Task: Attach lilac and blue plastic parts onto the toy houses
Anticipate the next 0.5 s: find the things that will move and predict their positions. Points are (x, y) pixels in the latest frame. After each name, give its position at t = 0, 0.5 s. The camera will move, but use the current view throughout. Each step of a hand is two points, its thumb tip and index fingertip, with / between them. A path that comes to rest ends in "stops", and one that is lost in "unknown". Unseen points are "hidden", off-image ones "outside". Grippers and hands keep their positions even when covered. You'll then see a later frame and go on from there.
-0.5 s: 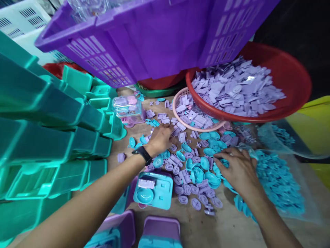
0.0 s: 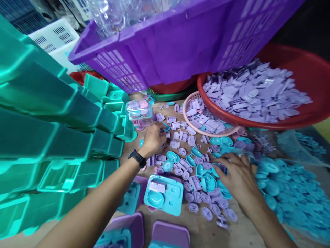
small blue plastic part: (166, 127) (158, 126)
left hand: (163, 134)/(168, 131) (170, 139)/(177, 126)
right hand: (215, 166)/(214, 164) (213, 158)/(210, 158)

